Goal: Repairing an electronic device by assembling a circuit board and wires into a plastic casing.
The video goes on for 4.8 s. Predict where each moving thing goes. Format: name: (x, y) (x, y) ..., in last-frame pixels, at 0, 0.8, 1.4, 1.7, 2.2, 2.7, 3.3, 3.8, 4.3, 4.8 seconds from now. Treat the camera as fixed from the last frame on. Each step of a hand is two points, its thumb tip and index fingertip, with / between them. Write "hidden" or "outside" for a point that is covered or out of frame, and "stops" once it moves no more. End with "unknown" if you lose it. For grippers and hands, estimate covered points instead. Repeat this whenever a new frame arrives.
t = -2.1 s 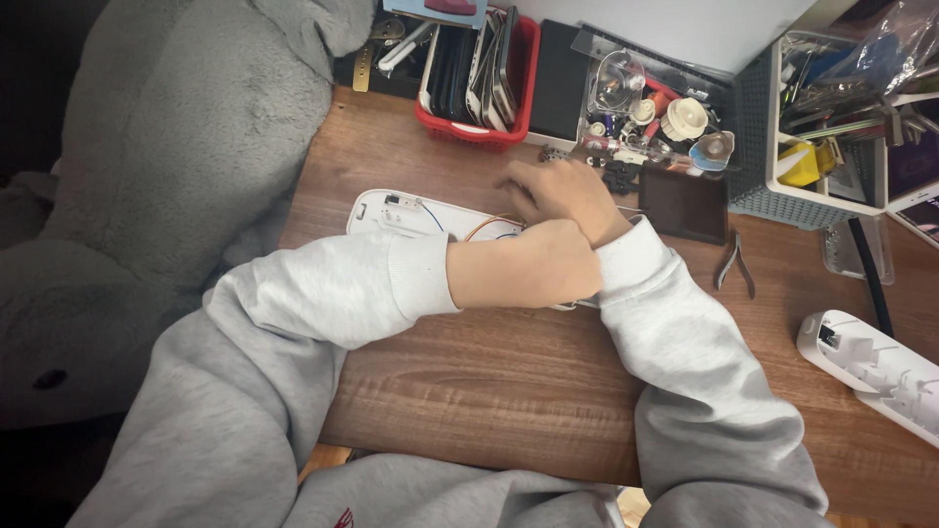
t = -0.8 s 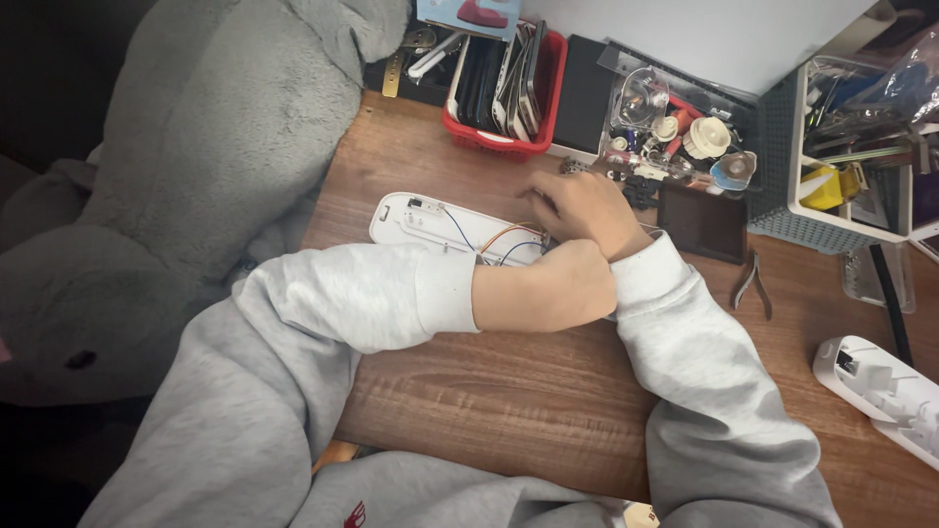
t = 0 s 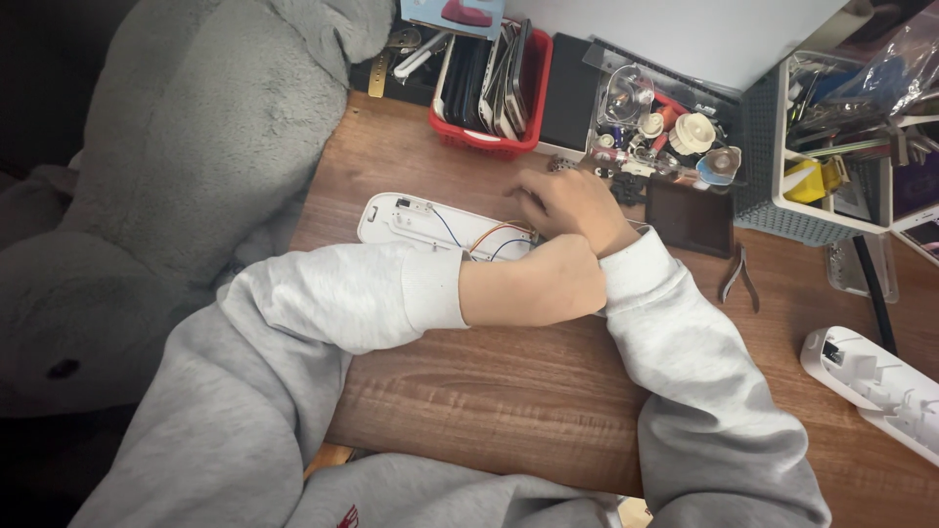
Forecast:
left hand: (569, 289)/(566, 293) (565, 288)/(562, 293) (576, 285)/(570, 293) (579, 289)/(573, 296) (590, 291)/(582, 301) (590, 293)/(582, 303) (587, 301)/(580, 309) (588, 297)/(579, 305) (574, 296)/(570, 303) (573, 292)/(566, 299)

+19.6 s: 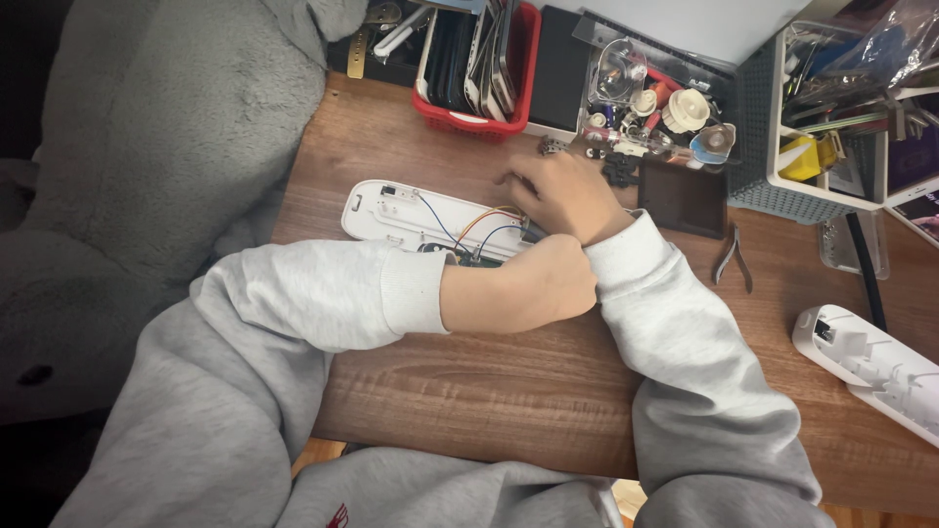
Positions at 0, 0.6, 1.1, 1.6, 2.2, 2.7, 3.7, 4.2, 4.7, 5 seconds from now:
white plastic casing with circuit board and wires: (478, 229) (478, 228) (478, 228) (478, 228) (478, 228) (477, 229) (479, 229) (493, 208) stops
left hand: (561, 285)/(556, 296) (571, 274)/(565, 281) (567, 273)/(561, 281) (564, 274)/(557, 281) (571, 275)/(563, 283) (567, 280)/(562, 287) (574, 275)/(565, 285) (574, 252)/(566, 263) (570, 239)/(559, 250) (570, 244)/(559, 256)
right hand: (511, 183)/(503, 181) (511, 184)/(506, 181) (511, 185)/(508, 184) (511, 184)/(507, 182) (510, 183)/(509, 183) (512, 184)/(505, 183) (513, 183)/(513, 181) (541, 168)/(530, 163) (533, 167)/(528, 168) (531, 167)/(528, 173)

